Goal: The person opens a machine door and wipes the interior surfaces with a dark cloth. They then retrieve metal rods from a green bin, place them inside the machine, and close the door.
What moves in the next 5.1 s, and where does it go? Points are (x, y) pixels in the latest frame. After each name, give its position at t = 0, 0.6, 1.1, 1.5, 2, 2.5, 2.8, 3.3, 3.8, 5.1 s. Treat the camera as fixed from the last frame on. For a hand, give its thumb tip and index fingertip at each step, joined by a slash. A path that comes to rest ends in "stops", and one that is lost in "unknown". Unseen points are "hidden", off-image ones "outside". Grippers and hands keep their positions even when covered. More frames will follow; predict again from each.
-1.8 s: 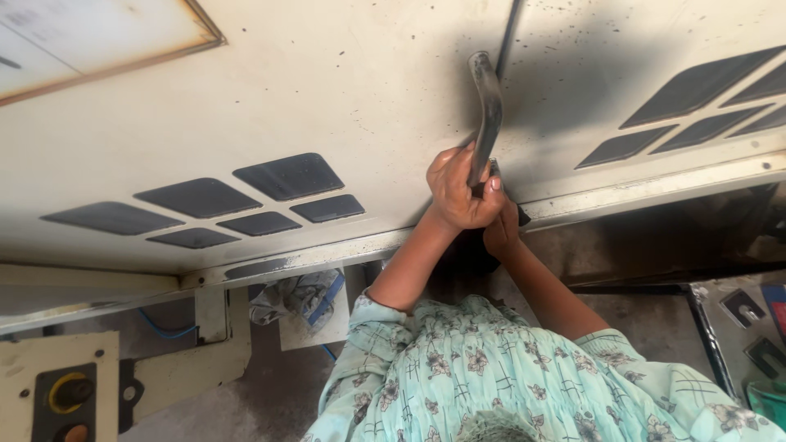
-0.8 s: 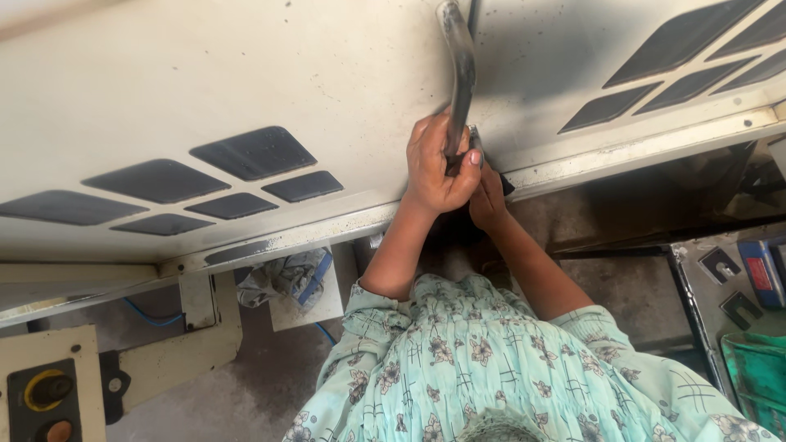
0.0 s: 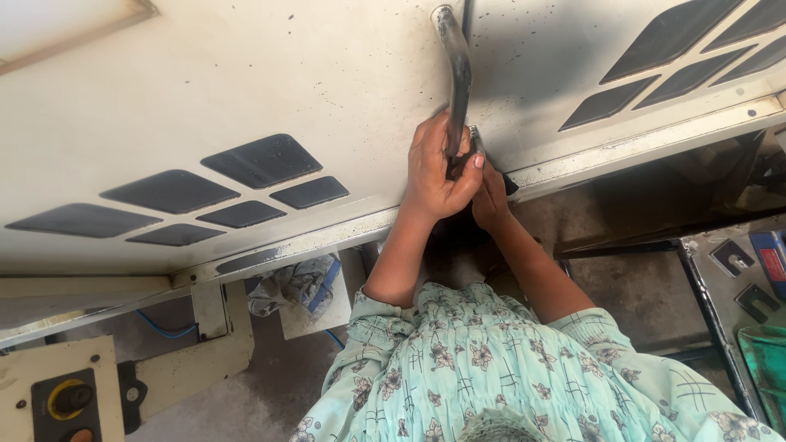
cream sliding door with short handle: (626, 68) (622, 73) (621, 71) (619, 69) (611, 80) stops
left hand: (475, 155)/(452, 106) (472, 152)/(446, 105) (474, 153)/(446, 107) (475, 152)/(445, 105) (465, 157)/(440, 110) (446, 156)/(439, 113) (446, 161)/(437, 115) (451, 154)/(439, 115) (450, 154)/(441, 115) (459, 153)/(441, 113)
right hand: (476, 170)/(459, 160) (471, 174)/(454, 153) (471, 173)/(454, 163) (472, 173)/(457, 168) (468, 178)/(450, 159) (455, 182)/(445, 171) (451, 184)/(441, 177) (450, 184)/(445, 172) (452, 185)/(444, 174) (452, 183)/(449, 166)

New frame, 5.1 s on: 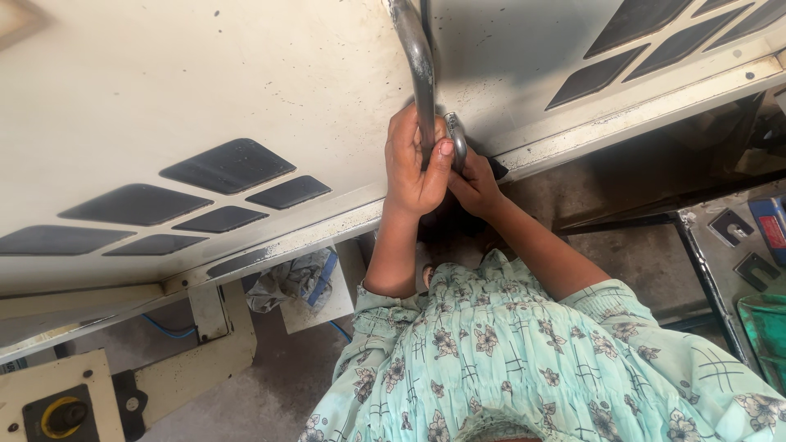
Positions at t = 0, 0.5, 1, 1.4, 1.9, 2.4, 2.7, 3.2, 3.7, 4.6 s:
left hand: (445, 139)/(423, 98) (447, 137)/(423, 85) (442, 103)/(455, 107) (430, 125)/(439, 114) (438, 141)/(437, 112) (439, 132)/(440, 101) (446, 134)/(440, 99) (449, 136)/(436, 91) stops
right hand: (442, 168)/(438, 151) (441, 167)/(435, 144) (451, 181)/(440, 167) (467, 151)/(445, 173) (461, 165)/(443, 177) (462, 164)/(446, 175) (463, 162)/(447, 174) (464, 164)/(446, 171) (463, 165)/(439, 166) (462, 164)/(430, 154)

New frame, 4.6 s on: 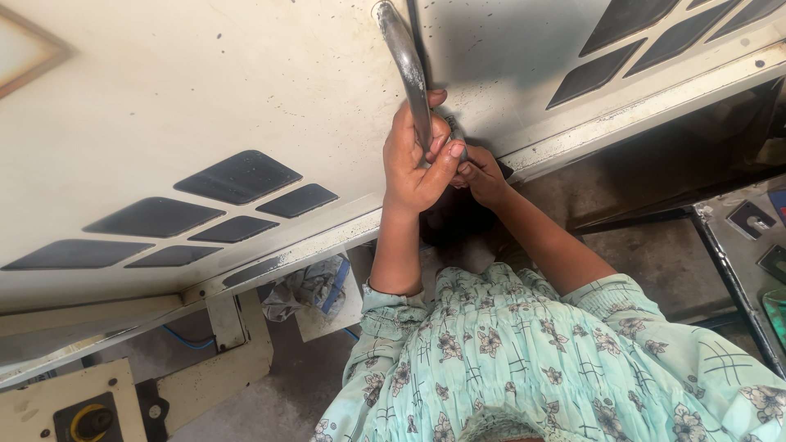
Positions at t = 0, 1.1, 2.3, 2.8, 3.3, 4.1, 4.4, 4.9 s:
dark cloth: (456, 215) (456, 215) (456, 215) (456, 215) (456, 215) (456, 215) (456, 215) (495, 204)
right hand: (468, 167)/(436, 158) (468, 167)/(436, 158) (468, 168)/(436, 159) (486, 152)/(435, 159) (472, 119)/(437, 150) (476, 134)/(453, 156) (496, 165)/(490, 156) (547, 180)/(532, 185)

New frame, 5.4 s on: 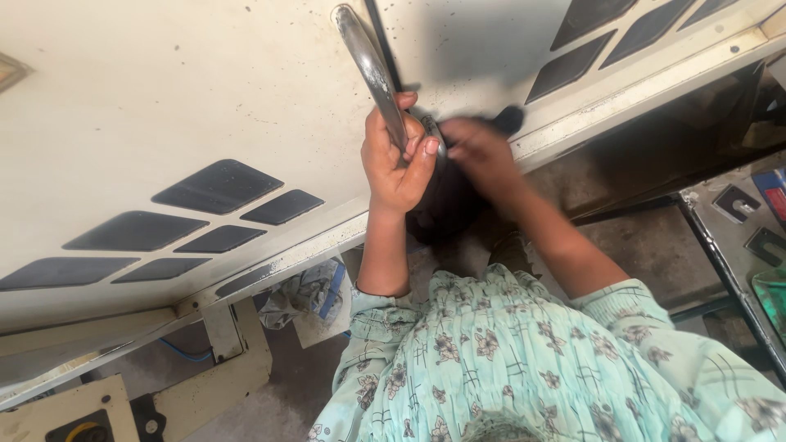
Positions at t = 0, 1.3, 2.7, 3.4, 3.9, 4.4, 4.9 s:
cream sliding door with long handle: (199, 136) (207, 136) (214, 149) stops
cream sliding door with short handle: (565, 47) (565, 47) (565, 47) (565, 47) (565, 47) (565, 47) (543, 71)
dark cloth: (457, 190) (462, 181) (437, 197) (439, 187) (439, 187) (454, 191) (453, 216)
left hand: (431, 135)/(406, 94) (437, 142)/(399, 92) (414, 258)/(417, 224) (387, 131)/(358, 112) (382, 114)/(385, 89) (427, 210)/(409, 195) (398, 154)/(398, 97)
right hand: (460, 146)/(450, 128) (474, 116)/(466, 108) (481, 279)/(465, 231) (462, 287)/(442, 264) (455, 295)/(436, 275) (479, 253)/(470, 241) (457, 149)/(430, 134)

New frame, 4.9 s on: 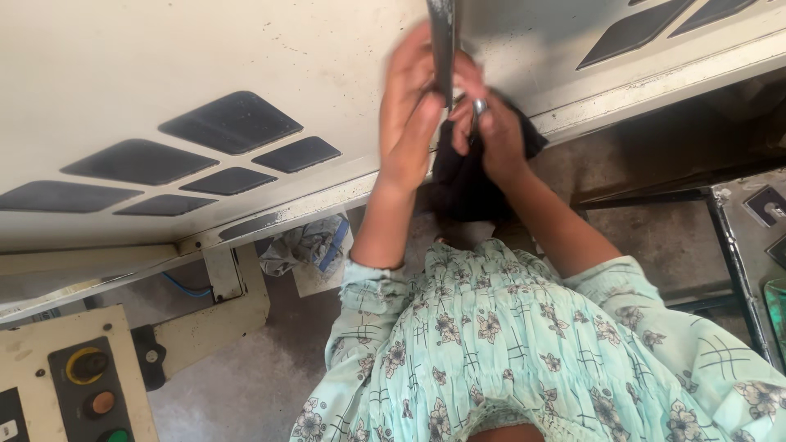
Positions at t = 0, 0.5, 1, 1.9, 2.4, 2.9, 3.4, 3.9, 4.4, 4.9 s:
cream sliding door with long handle: (221, 80) (217, 71) (217, 71) (241, 54) (257, 45) (257, 51) (267, 43) (276, 31) (297, 24) (169, 101)
cream sliding door with short handle: (602, 31) (623, 16) (625, 14) outside (617, 23) (613, 1) outside (602, 19) outside outside
left hand: (426, 109)/(433, 43) (441, 92)/(449, 54) (450, 90)/(446, 50) (520, 79)/(512, 62) (532, 65)/(515, 32) (519, 74)/(499, 42) (522, 59)/(508, 29) (537, 59)/(519, 0) (550, 57)/outside (409, 112)/(385, 66)
right hand: (487, 112)/(459, 92) (469, 132)/(459, 135) (467, 133)/(457, 132) (502, 97)/(494, 68) (521, 108)/(519, 71) (513, 117)/(517, 74) (514, 116)/(522, 71) (519, 92)/(499, 69) (534, 76)/(524, 69) (633, 49)/(624, 60)

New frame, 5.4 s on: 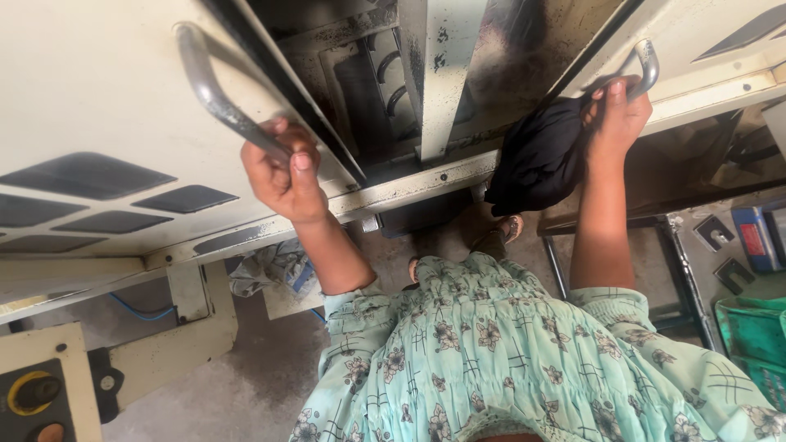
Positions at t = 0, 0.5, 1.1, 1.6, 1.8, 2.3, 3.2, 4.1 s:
cream sliding door with long handle: (123, 123) (123, 163) (225, 163) (225, 163) (225, 163) (225, 163) (225, 163) (74, 172)
cream sliding door with short handle: (706, 37) (641, 113) (554, 30) (554, 30) (554, 30) (554, 30) (554, 30) (700, 36)
handful of metal rods: hidden hidden hidden hidden hidden (680, 307) (569, 285) (368, 203)
left hand: (302, 153)/(279, 127) (254, 172)/(211, 139) (191, 140)/(131, 118) (419, 182)/(419, 163) (418, 211)/(419, 194) (481, 217)/(485, 200) (553, 259)/(592, 260) (402, 186)/(372, 185)
right hand: (621, 84)/(607, 97) (590, 97)/(584, 106) (675, 296)/(686, 278) (728, 339)/(743, 327) (727, 338)/(730, 330) (681, 316)/(692, 303) (586, 319)/(566, 316) (633, 99)/(633, 87)

